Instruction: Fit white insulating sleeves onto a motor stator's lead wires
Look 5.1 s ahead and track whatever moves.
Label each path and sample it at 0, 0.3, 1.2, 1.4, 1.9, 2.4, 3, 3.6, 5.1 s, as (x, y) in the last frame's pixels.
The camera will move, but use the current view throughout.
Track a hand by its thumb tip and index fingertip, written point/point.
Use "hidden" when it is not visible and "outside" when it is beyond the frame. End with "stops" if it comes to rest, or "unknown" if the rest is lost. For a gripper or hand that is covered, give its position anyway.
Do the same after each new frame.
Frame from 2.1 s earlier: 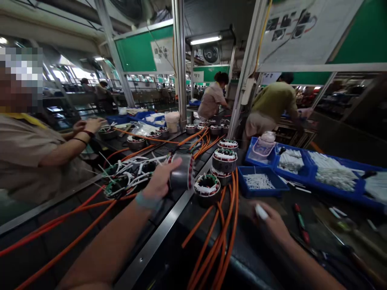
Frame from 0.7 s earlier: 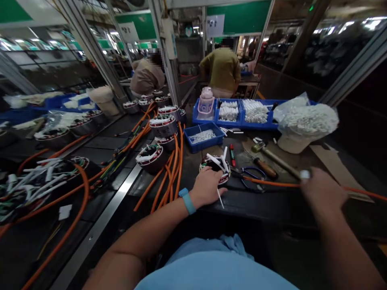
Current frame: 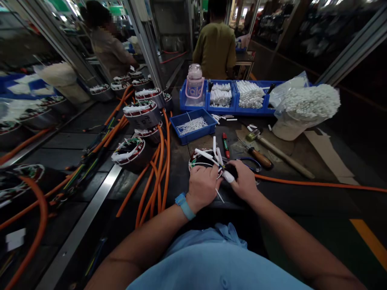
white cable tie: hidden hidden hidden hidden (228, 193) (226, 186) (224, 177) hidden (232, 156)
left hand: (222, 178)/(219, 168) (222, 178)/(221, 166) (220, 175)/(223, 170) (220, 177)/(222, 171) (208, 189)/(199, 170) (216, 186)/(210, 173) (219, 173)/(220, 173) (226, 183)/(231, 179) (221, 188)/(211, 178)
right hand: (226, 172)/(225, 165) (224, 167)/(223, 169) (303, 110)/(301, 108) (299, 120)/(303, 113) (254, 228)/(251, 225) (243, 210)/(237, 207) (225, 186)/(229, 179) (223, 184)/(229, 179) unknown

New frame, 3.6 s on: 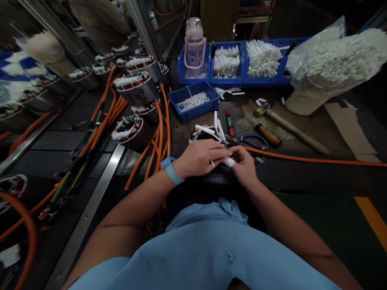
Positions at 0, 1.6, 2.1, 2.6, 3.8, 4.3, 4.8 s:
motor stator with white-sleeved leads: (209, 143) (204, 143) (196, 148) (184, 154) (205, 151) stops
orange stator power cable: (305, 160) hidden hidden (239, 107) stops
white cable tie: hidden (234, 131) (191, 119) (172, 123) (184, 129) stops
left hand: (225, 160)/(232, 156) (221, 166)/(211, 156) (211, 158)/(217, 145) (163, 160)/(193, 152) (207, 167)/(210, 151) (209, 164)/(213, 147) (207, 166)/(210, 153)

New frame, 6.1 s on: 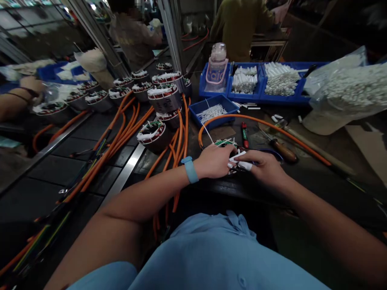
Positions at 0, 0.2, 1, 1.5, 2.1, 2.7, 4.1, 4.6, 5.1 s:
short white insulating sleeve: hidden hidden hidden hidden hidden (251, 106) (240, 168) (238, 169) hidden
left hand: (233, 164)/(234, 153) (235, 179)/(226, 162) (225, 179)/(234, 159) (233, 167)/(233, 159) (233, 169)/(231, 165) (235, 166)/(231, 158) (233, 175)/(231, 160) (234, 174)/(232, 169) (230, 172)/(228, 168)
right hand: (240, 165)/(234, 162) (246, 167)/(230, 164) (240, 162)/(237, 161) (240, 182)/(244, 171) (238, 162)/(230, 163) (258, 109)/(253, 107) (245, 184)/(229, 175) (249, 174)/(242, 160) (241, 162)/(238, 168)

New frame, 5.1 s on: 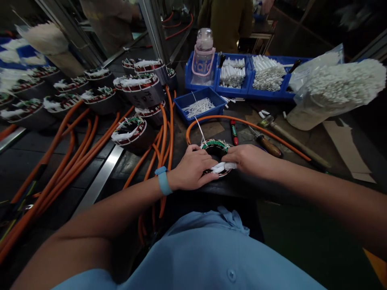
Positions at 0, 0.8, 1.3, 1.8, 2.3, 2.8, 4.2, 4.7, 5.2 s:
left hand: (219, 175)/(216, 169) (227, 176)/(228, 163) (230, 173)/(227, 167) (230, 174)/(226, 167) (227, 177)/(232, 163) (227, 173)/(229, 165) (229, 171)/(228, 162) stops
right hand: (230, 162)/(227, 168) (244, 161)/(239, 159) (241, 150)/(237, 156) (247, 154)/(232, 158) (243, 160)/(230, 159) (238, 158)/(230, 162) (256, 151)/(250, 144) (343, 95)/(342, 89) (260, 232)/(260, 235)

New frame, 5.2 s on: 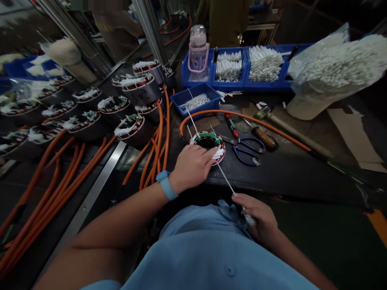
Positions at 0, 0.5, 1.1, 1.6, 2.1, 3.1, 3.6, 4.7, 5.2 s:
wooden-handled mallet: (290, 131) (290, 131) (290, 131) (290, 131) (290, 131) (290, 131) (281, 126) (244, 164) (279, 157)
white cable tie: (193, 122) (193, 124) (193, 123) (192, 122) (191, 122) (189, 121) (185, 127) (180, 136) (175, 141)
white cable tie: (226, 179) (227, 182) (217, 158) (222, 164) (219, 157) (200, 141) hidden hidden hidden
left hand: (214, 161)/(218, 150) (215, 161)/(218, 150) (214, 161)/(218, 146) (213, 161)/(221, 155) (212, 162)/(220, 156) (210, 161)/(207, 159) (217, 168)/(215, 155) (221, 168)/(209, 159) (207, 162)/(209, 155)
right hand: (243, 216)/(242, 219) (248, 222)/(245, 226) (221, 167)/(220, 164) (223, 174)/(228, 167) (219, 165)/(221, 166) (211, 146)/(213, 149) (280, 126)/(280, 119) (235, 184)/(234, 176) (253, 172)/(253, 169)

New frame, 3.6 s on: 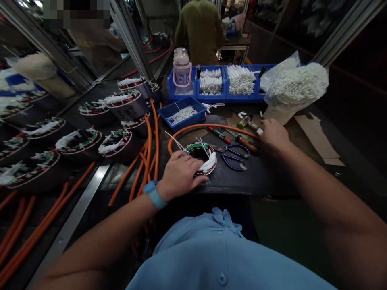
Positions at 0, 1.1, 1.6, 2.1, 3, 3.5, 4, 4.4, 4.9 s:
wooden-handled mallet: (261, 132) (232, 171) (260, 162) (231, 167) (276, 147) stops
white cable tie: (175, 140) (170, 149) (166, 154) (168, 145) (162, 151) (162, 150) (161, 154) stops
left hand: (209, 177)/(206, 164) (213, 176)/(200, 168) (199, 172)/(200, 165) (195, 170)/(192, 168) (195, 167)/(198, 165) (195, 166)/(198, 164) (196, 169)/(201, 162) (198, 168)/(202, 159) (194, 170)/(201, 157)
right hand: (260, 133)/(259, 126) (226, 190)/(225, 182) (241, 177)/(241, 174) (228, 177)/(230, 171) (275, 118)/(274, 111) (281, 92)/(283, 90) unknown

